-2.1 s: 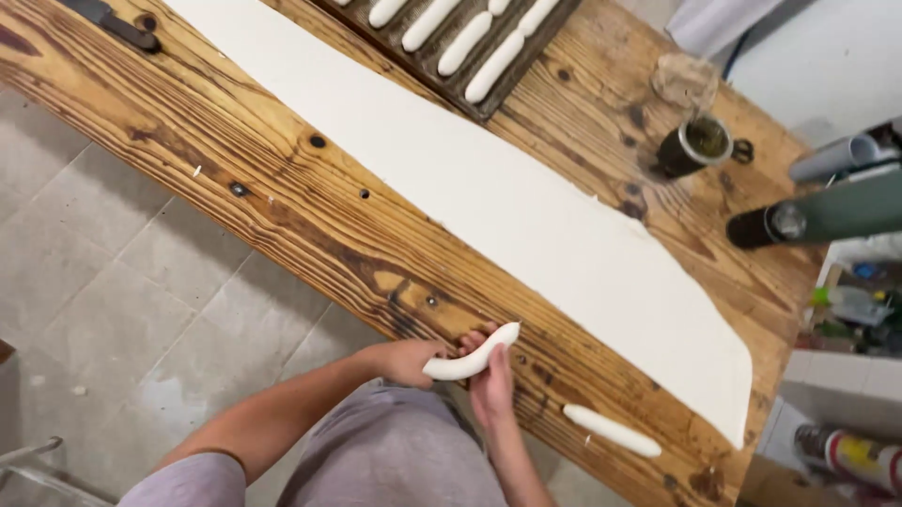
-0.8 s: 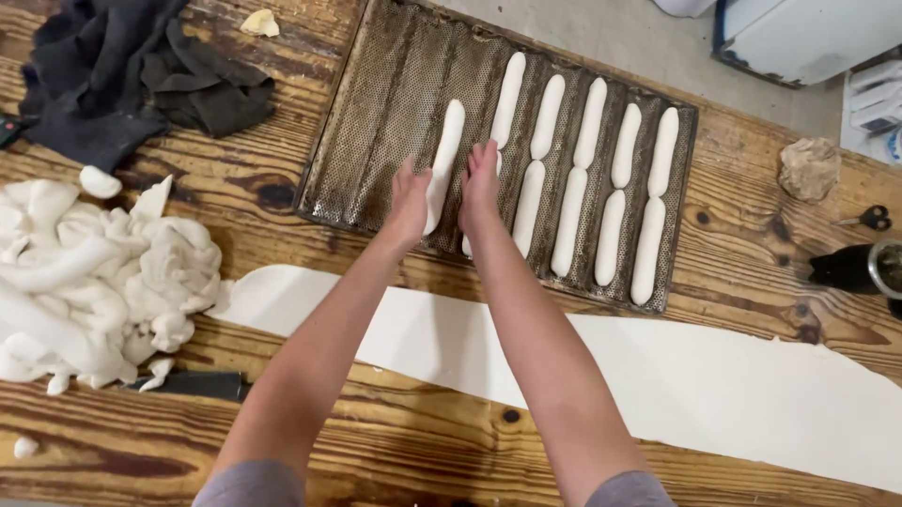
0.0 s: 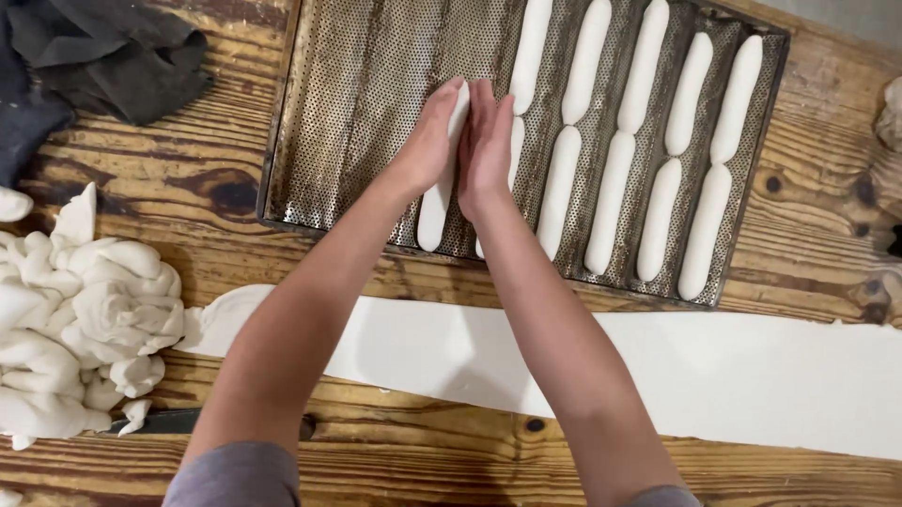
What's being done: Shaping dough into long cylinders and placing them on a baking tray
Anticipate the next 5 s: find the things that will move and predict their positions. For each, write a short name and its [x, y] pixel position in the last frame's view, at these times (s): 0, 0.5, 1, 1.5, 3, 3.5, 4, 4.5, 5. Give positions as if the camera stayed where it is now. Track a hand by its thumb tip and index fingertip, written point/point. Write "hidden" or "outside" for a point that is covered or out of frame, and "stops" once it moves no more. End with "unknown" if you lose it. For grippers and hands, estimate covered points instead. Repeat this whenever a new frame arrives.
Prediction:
tapered dough cylinder: hidden hidden hidden hidden hidden outside outside [527, 456] [518, 457]
left hand: [450, 90]/[460, 75] [429, 159]/[443, 128] [431, 121]/[446, 82] [377, 396]/[423, 345] outside outside/[567, 479] outside/[630, 492] [519, 497]/[511, 482] [498, 481]/[490, 431]
right hand: [517, 97]/[492, 72] [508, 136]/[485, 112] [496, 113]/[494, 91] [475, 427]/[473, 390] unknown

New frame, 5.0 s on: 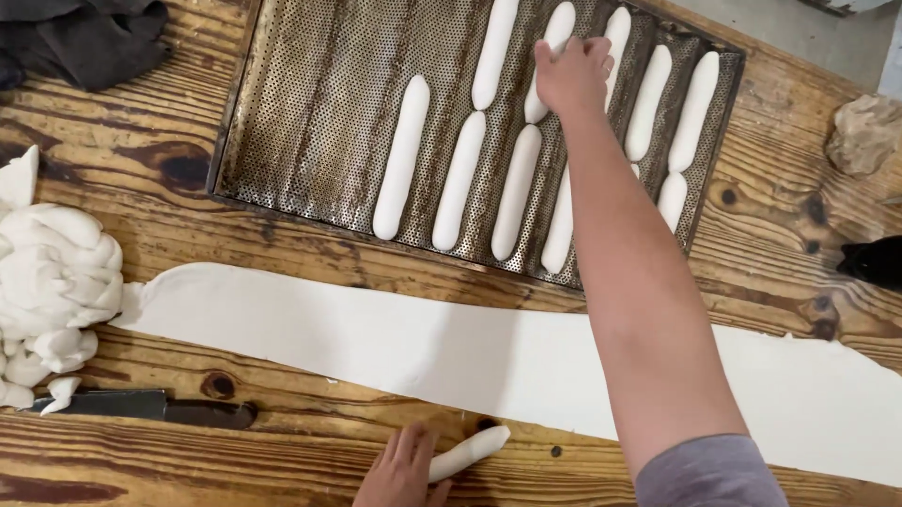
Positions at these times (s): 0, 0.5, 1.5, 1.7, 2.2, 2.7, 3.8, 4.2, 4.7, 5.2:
tapered dough cylinder: [462, 453] [440, 445] [440, 445] [440, 445] [451, 465] [432, 491] [538, 230] [567, 60] [569, 61] [556, 74]
short dough cylinder: [548, 61] [554, 54] [462, 38] [441, 35] stops
left hand: [443, 480]/[438, 428] [398, 143]/[404, 122] [383, 276]/[397, 255] [371, 349]/[386, 329] [414, 486]/[415, 454] [409, 470]/[393, 426] [534, 251]/[522, 213] [524, 23]/[523, 6] [555, 31]/[579, 24] [532, 72]/[542, 58]
right hand: [543, 42]/[574, 45] [543, 46]/[585, 15] unknown

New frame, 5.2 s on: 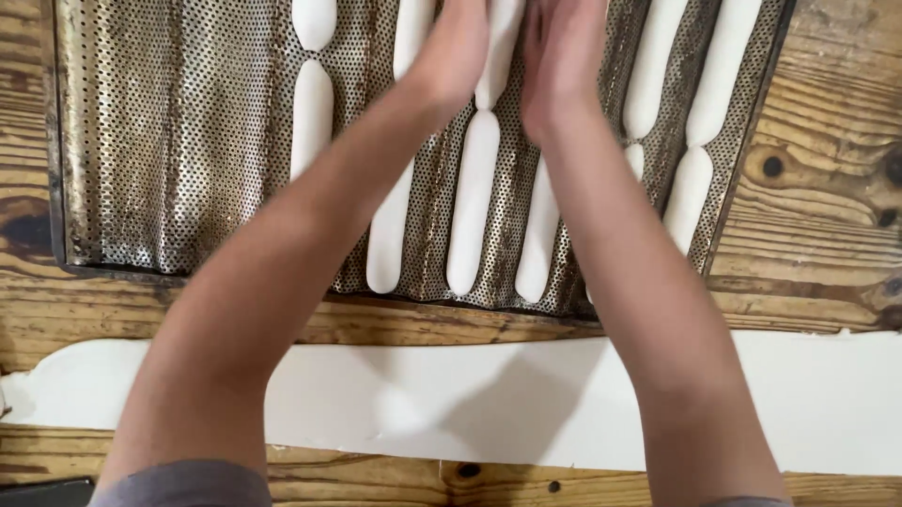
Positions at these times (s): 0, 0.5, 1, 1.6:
left hand: [465, 40]/[485, 11] [455, 63]/[476, 31] [460, 146]/[481, 83] outside/[350, 497]

